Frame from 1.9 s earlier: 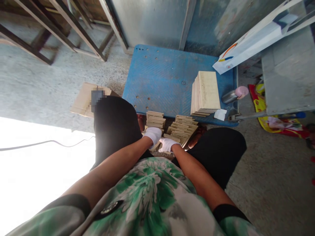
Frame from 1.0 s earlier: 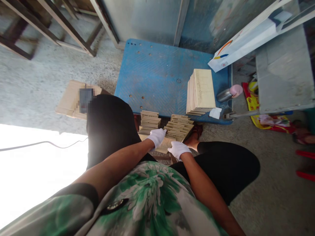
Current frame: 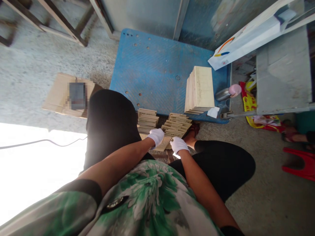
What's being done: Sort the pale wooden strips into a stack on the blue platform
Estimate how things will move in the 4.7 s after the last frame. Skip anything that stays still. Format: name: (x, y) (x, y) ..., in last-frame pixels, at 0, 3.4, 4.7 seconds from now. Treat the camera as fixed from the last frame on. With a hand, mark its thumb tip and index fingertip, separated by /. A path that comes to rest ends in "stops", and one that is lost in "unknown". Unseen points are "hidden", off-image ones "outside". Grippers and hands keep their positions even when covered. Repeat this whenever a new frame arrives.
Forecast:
pale wooden strip: (164, 143) (173, 127) (169, 91)
left hand: (161, 138)/(162, 135) (170, 99)/(169, 104) (167, 86)/(167, 88)
right hand: (171, 142)/(172, 142) (184, 121)/(186, 116) (218, 70)/(206, 80)

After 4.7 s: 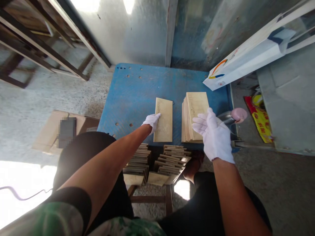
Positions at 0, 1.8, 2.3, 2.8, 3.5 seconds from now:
pale wooden strip: (158, 178) (166, 188) (172, 185) (177, 194) (139, 163)
left hand: (161, 115)/(161, 116) (153, 174)/(154, 165) (159, 186)/(157, 184) (166, 177)/(162, 171) (142, 144)/(140, 148)

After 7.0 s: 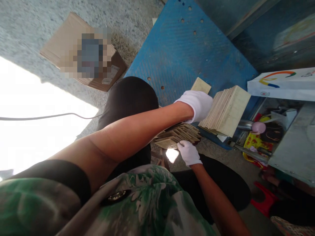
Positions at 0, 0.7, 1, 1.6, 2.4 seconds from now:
left hand: (203, 114)/(200, 108) (203, 122)/(201, 116) (201, 125)/(200, 118) stops
right hand: (179, 142)/(180, 143) (180, 149)/(178, 144) (176, 150)/(177, 145) (174, 152)/(176, 144) (171, 152)/(171, 149)

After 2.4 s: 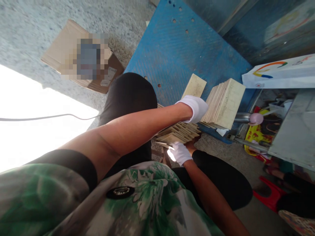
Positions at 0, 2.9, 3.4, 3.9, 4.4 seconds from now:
pale wooden strip: (168, 140) (191, 85) (188, 83) (190, 87) (192, 90)
right hand: (172, 149)/(172, 146) (183, 93)/(200, 94) (183, 89)/(202, 95) unknown

